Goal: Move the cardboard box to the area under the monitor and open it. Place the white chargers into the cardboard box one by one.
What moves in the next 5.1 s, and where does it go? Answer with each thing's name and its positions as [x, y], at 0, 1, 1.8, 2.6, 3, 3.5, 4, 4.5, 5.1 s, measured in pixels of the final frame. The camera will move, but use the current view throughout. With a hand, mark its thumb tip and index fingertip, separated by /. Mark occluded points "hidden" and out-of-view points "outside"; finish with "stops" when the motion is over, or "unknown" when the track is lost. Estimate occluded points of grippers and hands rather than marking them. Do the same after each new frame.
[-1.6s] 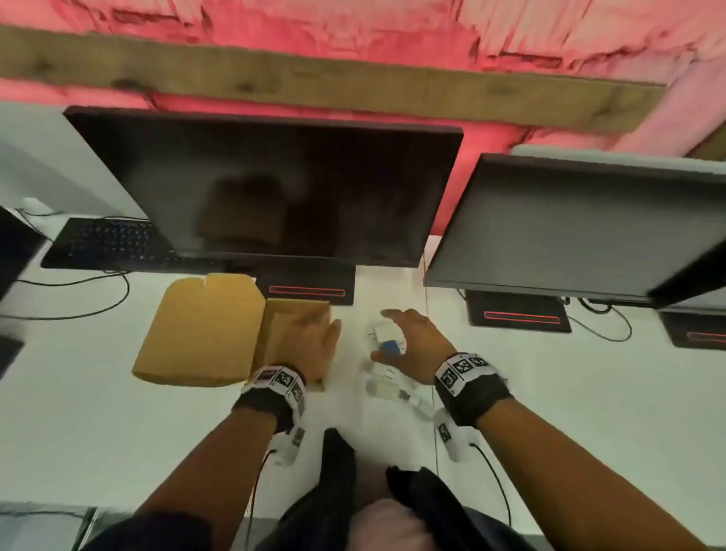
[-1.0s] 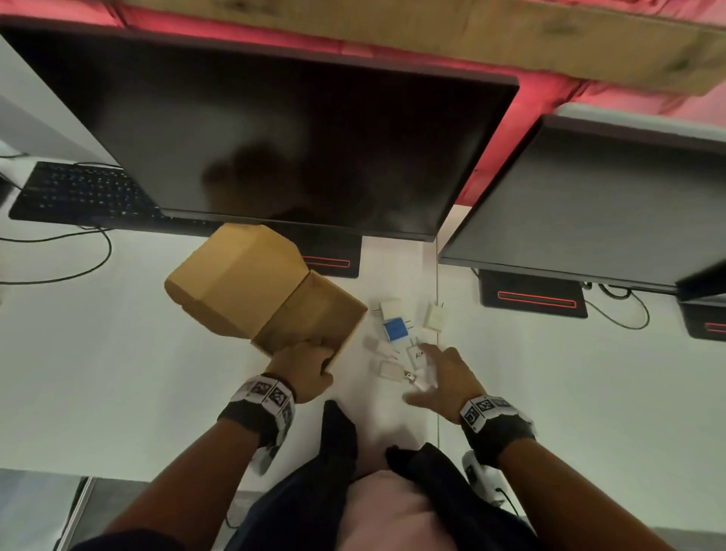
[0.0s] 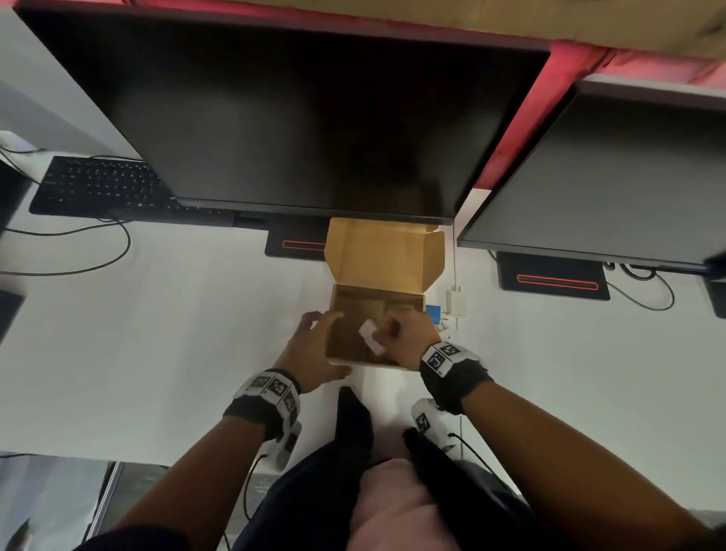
white charger: [371, 335] [337, 337] [337, 342] [339, 341] [349, 345] stops
white charger with printed mark: hidden [456, 317] [415, 311] [360, 346] [367, 345] stops
white charger: [456, 302] [456, 302] [456, 302] [456, 302] [452, 295] [462, 310] [365, 319] [349, 315] [346, 309]
left hand: [352, 371]/[340, 314] [354, 361]/[343, 340] [351, 369]/[339, 339] [352, 367]/[340, 337] [352, 369]/[345, 310] [362, 372]/[353, 307] [364, 370]/[350, 297] [365, 369]/[345, 298] [366, 371]/[349, 321]
right hand: [377, 332]/[388, 334] [449, 320]/[451, 309] [413, 324]/[409, 296] [371, 336]/[366, 344] [455, 312]/[452, 284] [444, 305]/[449, 281] [366, 318]/[355, 304] [357, 309]/[351, 302] [352, 325]/[353, 325]

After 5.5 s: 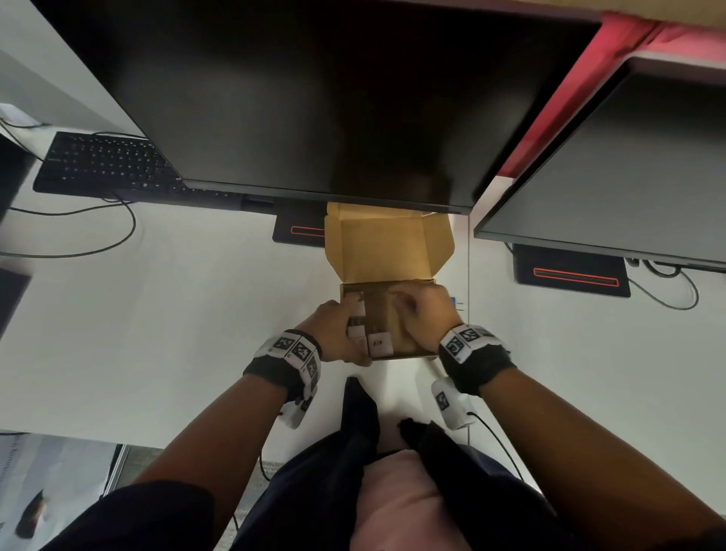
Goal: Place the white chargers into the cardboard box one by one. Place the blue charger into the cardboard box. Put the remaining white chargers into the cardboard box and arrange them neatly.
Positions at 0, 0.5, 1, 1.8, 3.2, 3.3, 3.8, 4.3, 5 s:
brown cardboard box: [388, 311] [390, 313] [391, 315] [388, 307] [348, 304] [349, 304] [351, 304] stops
white charger: [357, 308] [355, 304] [355, 304] [358, 307] [320, 307] stops
white charger: [444, 368] [444, 368] [465, 341] [372, 307] [338, 311] stops
blue charger: [454, 302] [454, 302] [454, 302] [454, 302] [363, 308] [362, 322] [365, 341] [366, 338] [370, 337]
left hand: [373, 365]/[360, 308] [371, 360]/[376, 329] [373, 348]/[368, 292] [377, 341]/[359, 294] [345, 342]/[316, 297] stops
right hand: [396, 298]/[388, 294] [454, 359]/[465, 351] [459, 352]/[474, 335] [375, 305]/[373, 304] [365, 319]/[369, 309] [368, 325]/[368, 326] [358, 329]/[370, 326] [383, 328]/[386, 337] [428, 343]/[433, 319]

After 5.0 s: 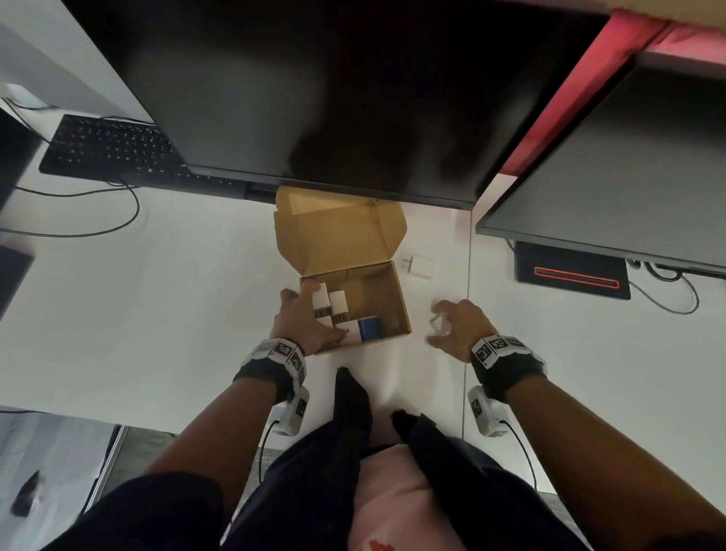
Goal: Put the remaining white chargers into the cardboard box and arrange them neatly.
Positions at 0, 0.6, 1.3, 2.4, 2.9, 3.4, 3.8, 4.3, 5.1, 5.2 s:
small white charger: [438, 324] [358, 290] [357, 302] stops
white charger: [420, 267] [420, 267] [420, 267] [420, 267] [417, 268] [422, 276] [379, 306] [374, 308] [374, 298] [372, 297]
right hand: [426, 337]/[433, 313] [357, 300]/[354, 285] [367, 301]/[357, 304] [365, 296]/[354, 289] [414, 282]/[413, 255] [412, 283]/[428, 256] [392, 313]/[371, 297] [379, 314]/[363, 301] [371, 308]/[361, 285] [372, 308]/[368, 288]

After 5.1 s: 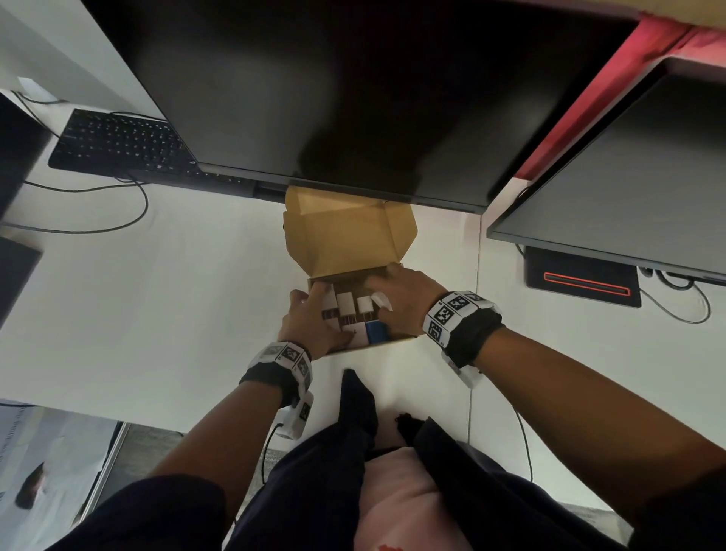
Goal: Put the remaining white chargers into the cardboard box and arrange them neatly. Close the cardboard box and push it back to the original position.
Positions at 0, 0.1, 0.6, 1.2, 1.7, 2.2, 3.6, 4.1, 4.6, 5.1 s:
brown cardboard box: [362, 299] [362, 299] [361, 298] [361, 299] [361, 298] [360, 301] [371, 368] [374, 370] [382, 350] [384, 343]
white charger: [382, 301] [380, 300] [383, 312] [388, 320] [392, 328] [395, 326] hidden hidden hidden hidden
left hand: [352, 332]/[330, 288] [352, 333]/[330, 289] [353, 332]/[330, 289] [352, 333]/[330, 286] [355, 332]/[330, 286] [294, 248]/[284, 238] [310, 349]/[319, 344] [322, 364]/[316, 319] [349, 357]/[343, 364] [352, 357]/[351, 353]
right hand: [379, 312]/[369, 288] [380, 311]/[377, 291] [387, 319]/[380, 302] [384, 310]/[380, 305] [402, 310]/[391, 310] [416, 217]/[411, 221] [413, 315]/[414, 337] [424, 357]/[423, 344] [421, 381]/[426, 373] [424, 376]/[428, 367]

